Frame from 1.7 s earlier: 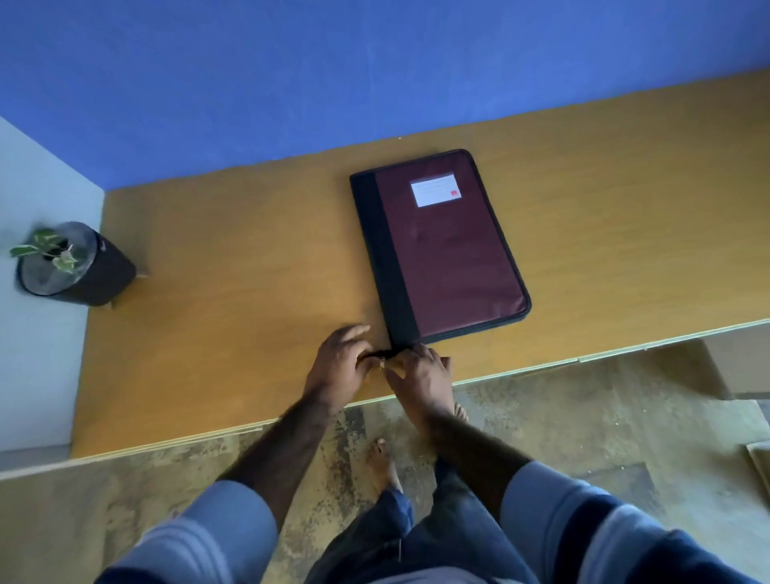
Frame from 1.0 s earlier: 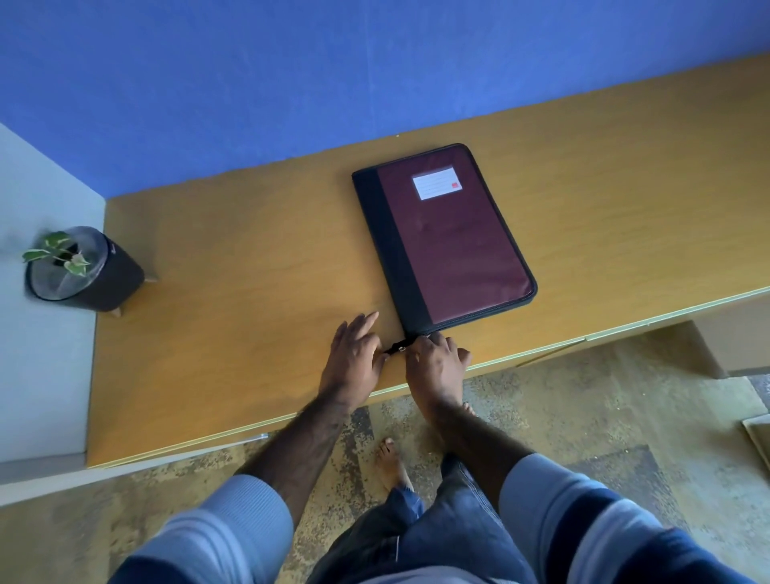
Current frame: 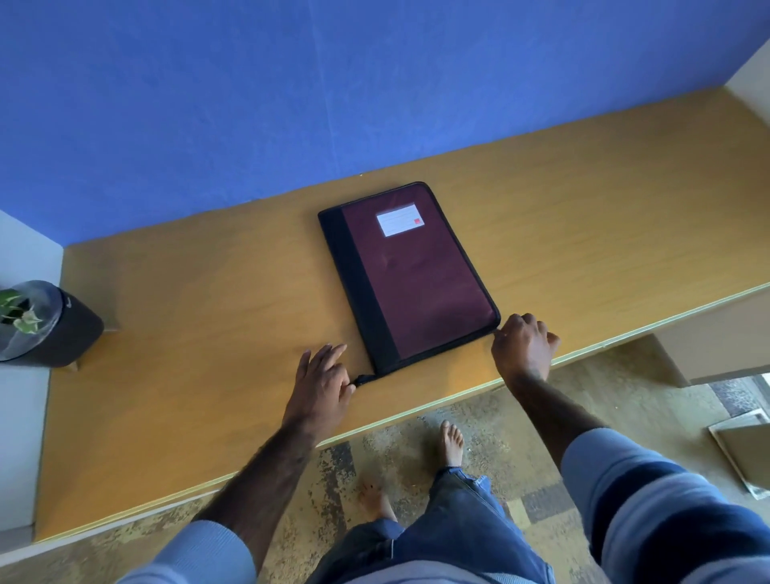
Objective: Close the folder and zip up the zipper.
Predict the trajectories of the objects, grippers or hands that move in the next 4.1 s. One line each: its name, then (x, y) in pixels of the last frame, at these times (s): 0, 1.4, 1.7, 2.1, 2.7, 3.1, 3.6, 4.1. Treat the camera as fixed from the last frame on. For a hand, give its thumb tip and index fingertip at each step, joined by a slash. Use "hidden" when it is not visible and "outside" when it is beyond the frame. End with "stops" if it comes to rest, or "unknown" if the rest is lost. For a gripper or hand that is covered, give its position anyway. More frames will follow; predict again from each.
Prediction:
left hand: (349, 386)/(342, 392) (500, 319)/(470, 286) (500, 327)/(470, 288) (507, 325)/(470, 286) (431, 197)/(403, 179) (426, 199)/(402, 179) (425, 193)/(411, 177) (428, 176)/(420, 181)
right hand: (504, 333)/(507, 333) (506, 303)/(507, 303) (494, 279)/(496, 279) (476, 255)/(480, 254) (473, 249)/(476, 248) (460, 221)/(461, 219) (439, 184)/(439, 182) (439, 178)/(430, 180)

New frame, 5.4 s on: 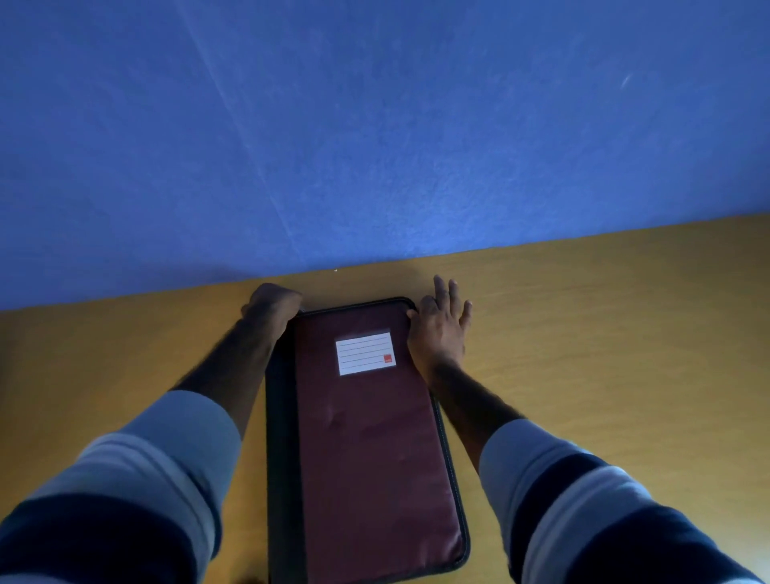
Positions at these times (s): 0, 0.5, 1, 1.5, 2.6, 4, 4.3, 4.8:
maroon and black zippered folder: (359, 431) (358, 432) (358, 434) (353, 438) (363, 383) stops

